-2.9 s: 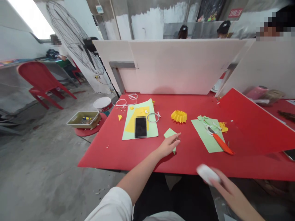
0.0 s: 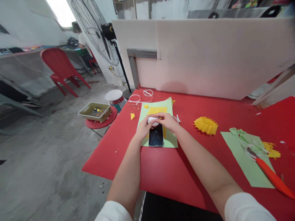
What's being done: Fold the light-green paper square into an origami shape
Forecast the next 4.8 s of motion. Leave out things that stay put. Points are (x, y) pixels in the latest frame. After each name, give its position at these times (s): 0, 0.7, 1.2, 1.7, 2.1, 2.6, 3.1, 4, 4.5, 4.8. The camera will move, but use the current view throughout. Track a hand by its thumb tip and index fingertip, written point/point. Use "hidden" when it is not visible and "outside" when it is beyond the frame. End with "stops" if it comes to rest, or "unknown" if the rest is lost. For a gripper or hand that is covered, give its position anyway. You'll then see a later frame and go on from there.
light-green folded paper: hidden (197, 152) (201, 154) (204, 157) (204, 156) (204, 157) (205, 151) (212, 170) (213, 172) (228, 198)
white earbud case: (153, 120) (148, 114) stops
left hand: (155, 120)/(155, 116) (172, 135)/(176, 129) (195, 155)/(195, 145) (200, 168)/(201, 156) (197, 176)/(197, 165) (196, 160)/(194, 154) (205, 161)/(204, 151) (208, 159)/(207, 145) (221, 219)/(214, 183) (216, 214)/(224, 210)
right hand: (154, 120)/(151, 116) (193, 163)/(190, 153) (200, 166)/(196, 154) (204, 174)/(199, 161) (203, 174)/(197, 164) (202, 177)/(197, 165) (206, 180)/(199, 169) (211, 182)/(202, 175) (227, 182)/(218, 177) (249, 182)/(236, 173)

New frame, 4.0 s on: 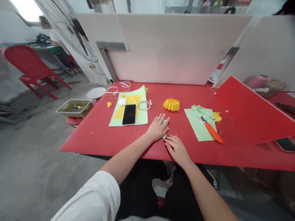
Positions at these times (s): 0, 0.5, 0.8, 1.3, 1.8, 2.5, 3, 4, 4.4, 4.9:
light-green folded paper: (165, 132) (165, 133) (168, 144) (164, 134) (155, 118) (162, 125) (162, 126) (163, 132) stops
left hand: (169, 129)/(169, 119) (172, 165)/(171, 144) (165, 159)/(170, 155) (156, 134)/(158, 131) (144, 124)/(142, 125) (163, 136)/(162, 139) (163, 133)/(163, 135) (163, 134)/(162, 131) stops
right hand: (167, 143)/(163, 140) (176, 138)/(171, 137) (187, 134)/(183, 131) (163, 131)/(162, 134) (164, 128)/(162, 123) (167, 124)/(166, 124) (162, 128)/(161, 128) (168, 123)/(168, 124) (163, 129)/(161, 127) (164, 128)/(163, 128)

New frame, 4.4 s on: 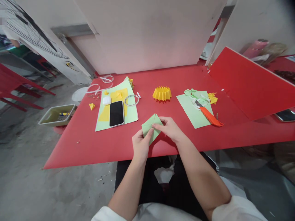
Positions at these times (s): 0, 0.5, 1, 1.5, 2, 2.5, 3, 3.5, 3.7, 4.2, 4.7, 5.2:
light-green folded paper: (152, 127) (152, 127) (153, 129) (157, 131) (158, 125) (162, 120) (150, 114) (152, 116) (150, 117) (158, 112) (159, 114) (155, 119)
left hand: (152, 129)/(152, 126) (152, 128)/(152, 125) (154, 129)/(153, 126) (157, 131)/(155, 129) (157, 131)/(156, 131) (154, 134)/(153, 137) (153, 128)/(153, 129) (156, 130)/(154, 130) (157, 128)/(156, 127) (156, 128)/(154, 130) (155, 131)/(154, 133) (152, 129)/(146, 121)
right hand: (153, 125)/(151, 123) (154, 124)/(153, 124) (155, 125)/(154, 124) (166, 114)/(167, 115) (158, 119)/(158, 120) (166, 113)/(166, 114) (155, 124)/(155, 123) (160, 120)/(163, 120) (158, 121)/(160, 122) (160, 118)/(163, 121) (159, 119)/(159, 116) (162, 118)/(162, 110)

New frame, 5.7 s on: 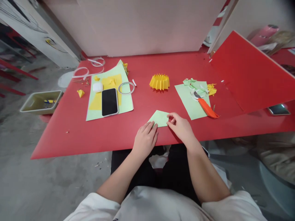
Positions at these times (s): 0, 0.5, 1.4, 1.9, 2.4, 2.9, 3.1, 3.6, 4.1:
left hand: (157, 133)/(159, 125) (153, 131)/(155, 128) (150, 127)/(151, 128) (144, 129)/(145, 130) (159, 142)/(163, 131) (165, 149)/(162, 132) stops
right hand: (168, 122)/(167, 117) (161, 128)/(159, 129) (159, 123)/(159, 125) (159, 123)/(160, 125) (159, 122)/(160, 125) (159, 122)/(160, 125) (160, 123)/(160, 121) (165, 121)/(164, 119) (165, 121)/(166, 122)

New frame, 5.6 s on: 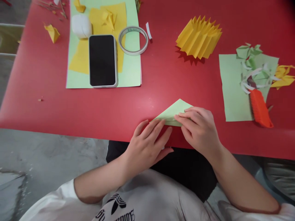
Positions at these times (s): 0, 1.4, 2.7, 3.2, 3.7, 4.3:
left hand: (171, 149)/(172, 129) (151, 139)/(154, 130) (153, 145)/(155, 124) (150, 142)/(153, 122) (147, 141)/(151, 120) (173, 157)/(174, 124)
right hand: (184, 121)/(175, 118) (184, 120)/(176, 118) (184, 120)/(176, 119) (185, 121)/(176, 119) (186, 124)/(175, 119) (187, 128)/(177, 119)

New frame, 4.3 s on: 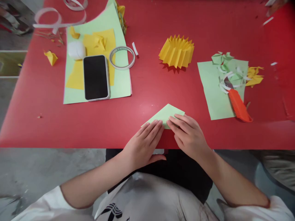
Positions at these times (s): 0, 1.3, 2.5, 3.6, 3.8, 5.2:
left hand: (166, 159)/(164, 127) (173, 151)/(168, 124) (165, 153)/(163, 130) (168, 146)/(161, 125) (167, 144)/(161, 125) (156, 130)/(160, 123)
right hand: (176, 130)/(166, 123) (190, 128)/(180, 121) (173, 131)/(163, 122) (169, 131)/(162, 125) (182, 126)/(174, 125) (169, 127)/(165, 126)

